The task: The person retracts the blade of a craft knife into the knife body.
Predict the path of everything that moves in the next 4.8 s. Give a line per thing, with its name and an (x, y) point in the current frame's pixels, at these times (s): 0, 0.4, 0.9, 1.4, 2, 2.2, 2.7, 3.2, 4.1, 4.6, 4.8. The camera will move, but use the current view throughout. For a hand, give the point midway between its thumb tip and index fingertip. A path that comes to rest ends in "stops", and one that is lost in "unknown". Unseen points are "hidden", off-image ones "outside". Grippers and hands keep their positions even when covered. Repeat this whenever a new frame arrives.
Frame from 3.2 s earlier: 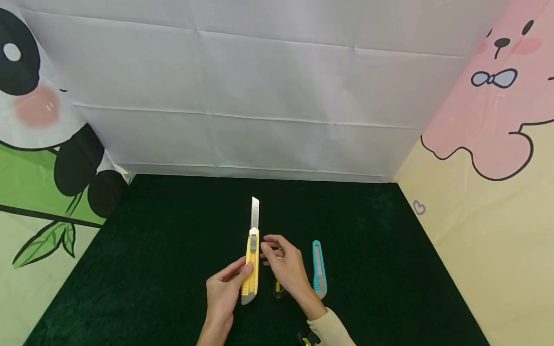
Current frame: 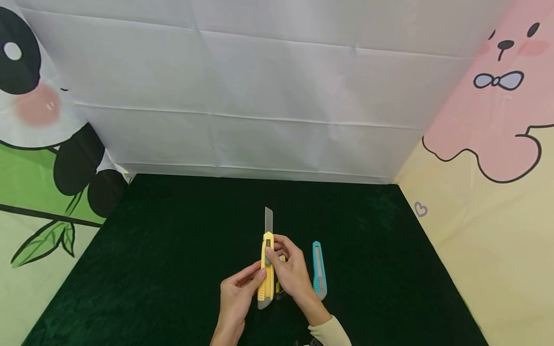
yellow craft knife with gray end: (267, 269) (268, 269) (270, 268) (272, 268) (279, 279) (279, 277) (279, 275) (279, 273) (281, 270) stops
left hand: (255, 263) (256, 262) (257, 261) (259, 261) (265, 270) (265, 270) (264, 268) stops
right hand: (261, 241) (262, 241) (264, 242) (265, 242) (273, 253) stops

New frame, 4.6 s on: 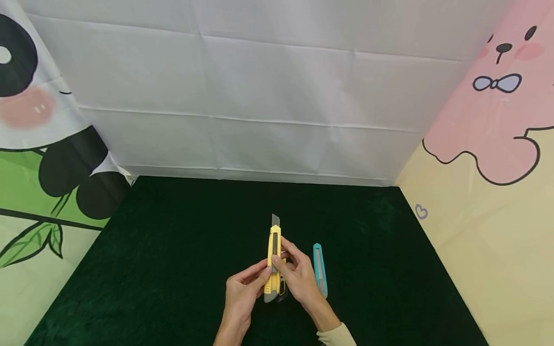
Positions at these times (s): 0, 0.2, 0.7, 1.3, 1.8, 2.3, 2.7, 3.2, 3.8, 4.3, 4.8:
yellow craft knife with gray end: (274, 263) (272, 262) (272, 262) (277, 268) (276, 266) (276, 267) (274, 266) (273, 264) (268, 264) (261, 268) (256, 270)
left hand: (261, 260) (260, 259) (259, 259) (263, 266) (262, 264) (261, 265) (260, 264) (258, 263) (254, 262) (248, 265) (243, 266)
right hand: (268, 244) (268, 244) (267, 245) (272, 255) (272, 258) (271, 262) (270, 261) (268, 261) (266, 259) (258, 262) (252, 264)

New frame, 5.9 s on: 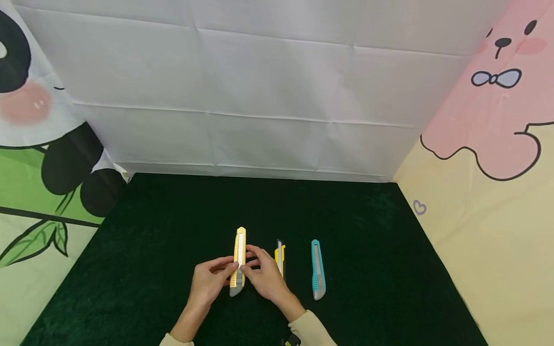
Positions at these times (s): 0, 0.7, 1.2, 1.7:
right hand: (237, 254) (233, 258) (231, 263) (230, 265)

